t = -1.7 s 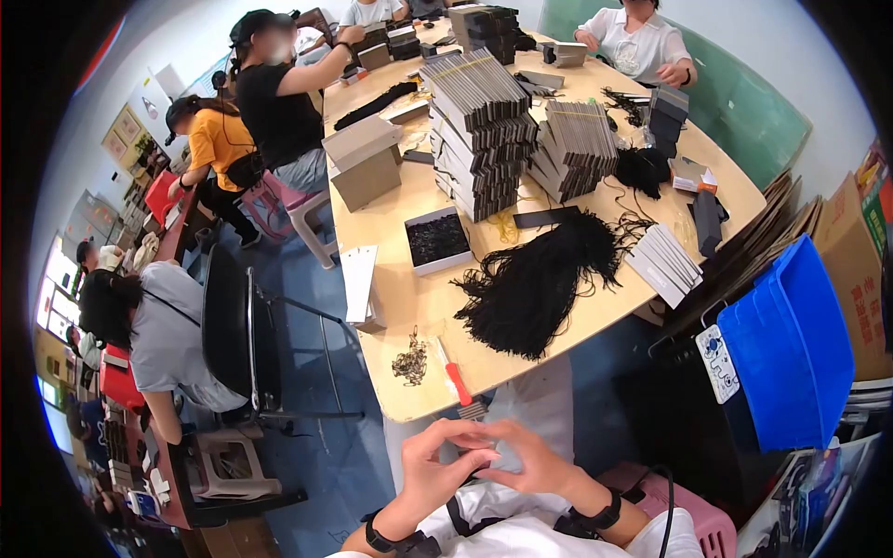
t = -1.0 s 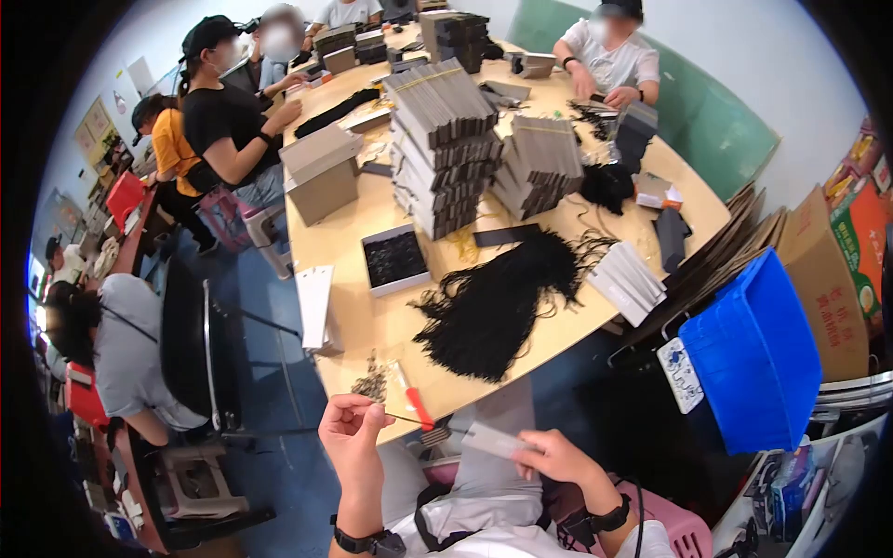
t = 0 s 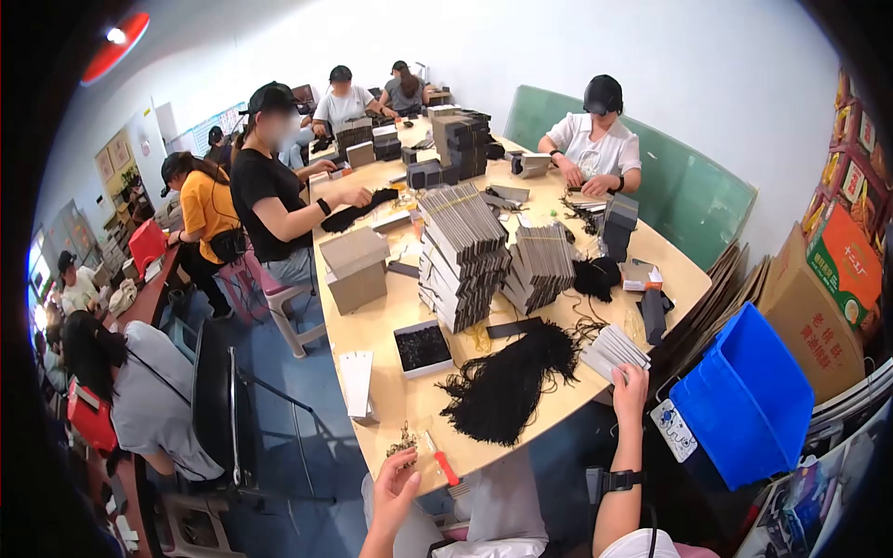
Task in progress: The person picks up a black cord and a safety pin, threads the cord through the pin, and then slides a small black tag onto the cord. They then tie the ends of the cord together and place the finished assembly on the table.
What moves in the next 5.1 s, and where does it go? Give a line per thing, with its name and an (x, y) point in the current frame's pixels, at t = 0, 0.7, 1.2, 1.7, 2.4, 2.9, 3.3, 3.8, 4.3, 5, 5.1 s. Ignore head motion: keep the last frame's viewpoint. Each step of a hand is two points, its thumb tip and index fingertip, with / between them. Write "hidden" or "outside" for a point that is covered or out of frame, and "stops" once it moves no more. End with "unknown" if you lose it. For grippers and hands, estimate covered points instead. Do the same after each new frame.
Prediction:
black cord: hidden hidden hidden hidden (451, 434) (430, 445) (428, 449) (435, 457) (438, 473) (434, 471) (432, 469)
small metal safety pin: hidden hidden hidden hidden (421, 437) (415, 446) (421, 450) (430, 458) (430, 464) stops
left hand: (418, 475)/(415, 457) (414, 471)/(414, 460) (405, 470)/(404, 456) (401, 430)/(395, 427) (417, 437)/(414, 435) (417, 451)/(406, 445) (423, 455)/(409, 447) (430, 464)/(421, 454) (431, 479)/(429, 477) (427, 472)/(432, 472) (422, 470)/(428, 466)
right hand: (615, 371)/(619, 368) (592, 371)/(603, 359) (488, 419)/(488, 413) (492, 409)/(496, 409) (460, 426)/(458, 425) (435, 449)/(440, 452) (434, 450)/(440, 451) (440, 458)/(440, 456) (446, 474)/(446, 472) stops

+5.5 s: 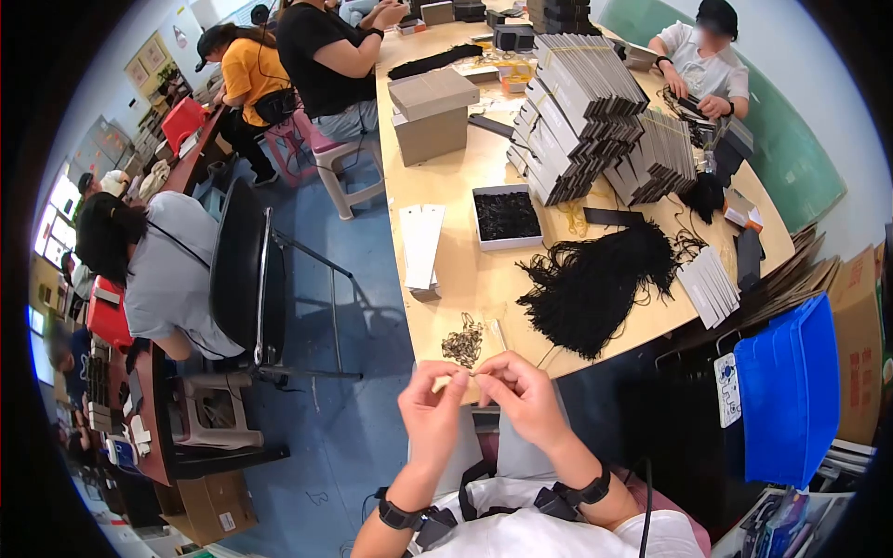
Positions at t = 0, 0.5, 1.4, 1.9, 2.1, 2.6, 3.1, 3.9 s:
black cord: (473, 374) (504, 368) (509, 419) (501, 421) (504, 423) (507, 426) (512, 411) (503, 418)
small metal safety pin: (467, 374) (433, 383) hidden hidden hidden hidden hidden hidden
left hand: (462, 373)/(462, 371) (427, 380)/(425, 379) (501, 414)/(500, 413) (496, 410)/(496, 406) (500, 412)/(501, 409) (507, 428)/(505, 420) (506, 421)/(507, 420) (511, 423)/(513, 417)
right hand: (482, 381)/(482, 378) (560, 357)/(559, 355) (509, 402)/(505, 388) (500, 415)/(508, 407) (503, 418)/(510, 406) (514, 426)/(513, 419) (519, 421)/(521, 415) (525, 415)/(523, 410)

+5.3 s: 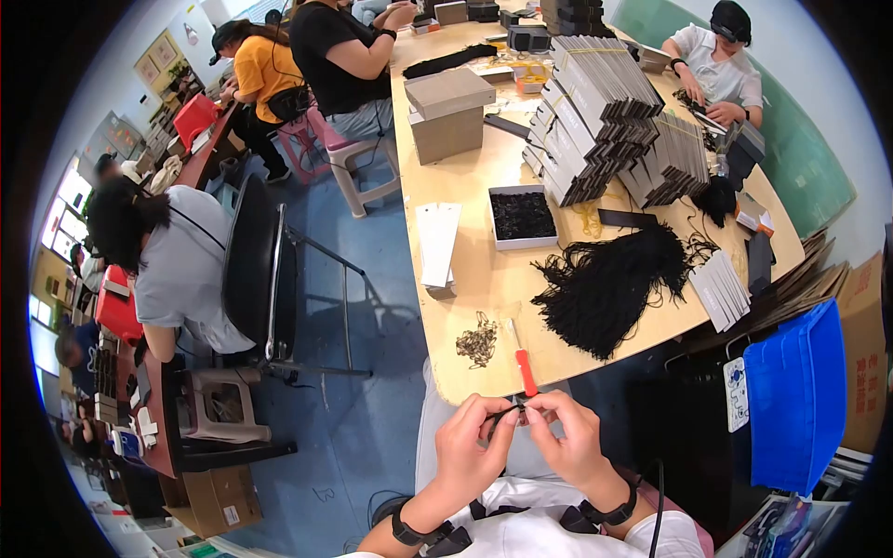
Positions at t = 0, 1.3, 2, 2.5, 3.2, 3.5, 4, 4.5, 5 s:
black cord: (508, 410) (506, 408) (512, 414) (517, 414) (534, 434) (543, 436) (565, 426) (595, 436) (591, 450)
left hand: (514, 413)/(507, 407) (514, 409)/(517, 404) (515, 413)/(519, 408) (515, 413)/(520, 413) (518, 430)/(520, 421) (510, 436)/(516, 425) (528, 434)/(526, 419) (525, 442)/(529, 416) (567, 470)/(577, 451)
right hand: (528, 413)/(531, 403) (533, 413)/(529, 399) (534, 417)/(533, 409) (523, 419)/(522, 402) (553, 440)/(547, 429) (574, 434)/(569, 422) (609, 423)/(608, 420) (602, 434)/(599, 430) (611, 445)/(609, 441)

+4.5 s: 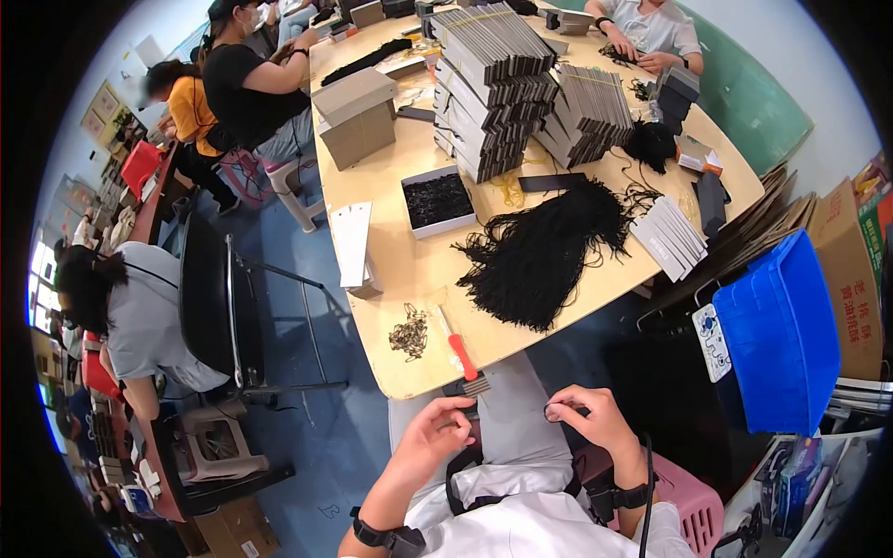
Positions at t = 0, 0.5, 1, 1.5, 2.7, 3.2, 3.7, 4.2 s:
black cord: (548, 412) (539, 428) (515, 421) (504, 440) (510, 414) (511, 410) (513, 414) (521, 433)
gray and black paper tag: hidden hidden hidden hidden (491, 402) (492, 402) (505, 396) (510, 416)
left hand: (469, 428)/(470, 401) (520, 452)/(527, 430) (465, 424)/(460, 400) (462, 438)/(466, 413) (480, 419)/(480, 415) (489, 416)/(486, 411) (488, 435)/(484, 429) (510, 443)/(512, 434)
right hand: (555, 408)/(552, 405) (558, 421)/(555, 417) (558, 419)/(557, 417) (542, 441)/(543, 435) (535, 411)/(533, 410) (532, 411)/(530, 410) (544, 422)/(538, 419) (518, 432)/(523, 415)

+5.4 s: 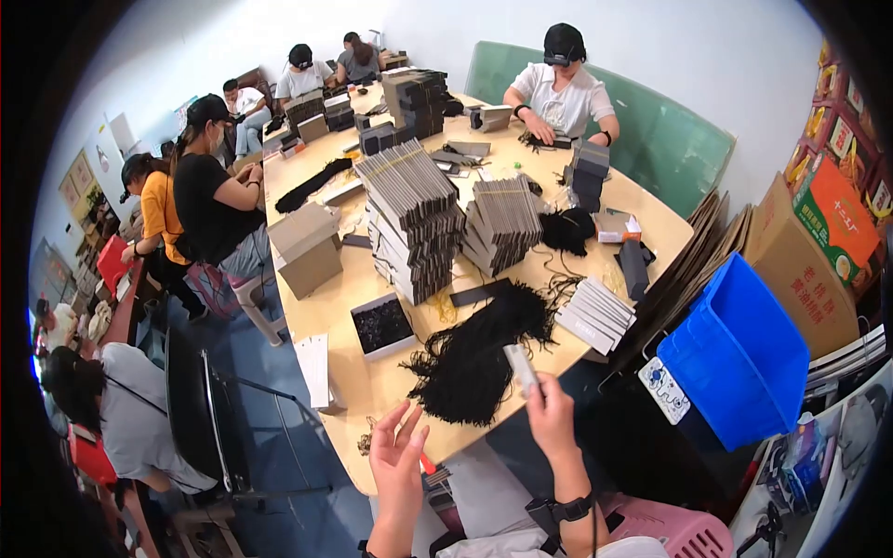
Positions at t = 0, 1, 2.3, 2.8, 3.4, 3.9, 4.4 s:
gray and black paper tag: (522, 368) (560, 330) (541, 355) (541, 355) hidden hidden hidden
black cord: hidden hidden (390, 451) (396, 465) (402, 479) (404, 477) (405, 457)
small metal safety pin: hidden hidden (386, 459) (390, 468) (396, 476) (400, 477) (381, 482)
left hand: (415, 434)/(400, 410) (354, 457)/(347, 445) (384, 468)/(380, 455) (392, 474)/(378, 457) (390, 475)/(393, 470) (396, 479)/(399, 475) (374, 480)/(374, 480)
right hand: (532, 387)/(532, 378) (580, 324)/(587, 316) (401, 457)/(393, 448) (399, 465)/(395, 453) (404, 477)/(406, 474) (407, 478)/(410, 472) (429, 438)/(425, 439)

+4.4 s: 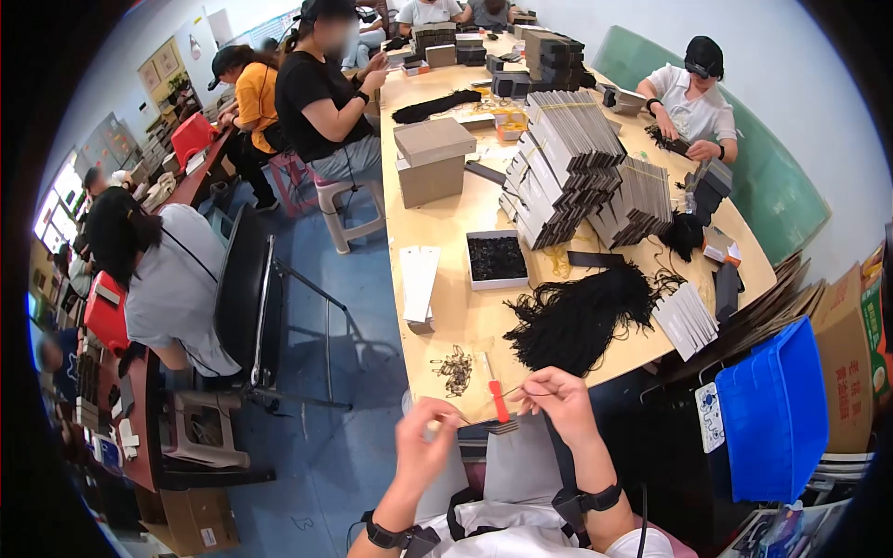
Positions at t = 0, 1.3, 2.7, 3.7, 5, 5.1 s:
black cord: (498, 398) (503, 450) (499, 463) (486, 431) (490, 444) (490, 442)
left hand: (455, 415)/(453, 415) (493, 444)/(500, 443) (499, 464)/(497, 463) (489, 440)/(492, 426) (488, 452)/(494, 451) (490, 447)/(494, 445)
right hand: (531, 385)/(525, 384) (499, 436)/(495, 429) (505, 463)/(504, 456) (506, 442)/(507, 435) stops

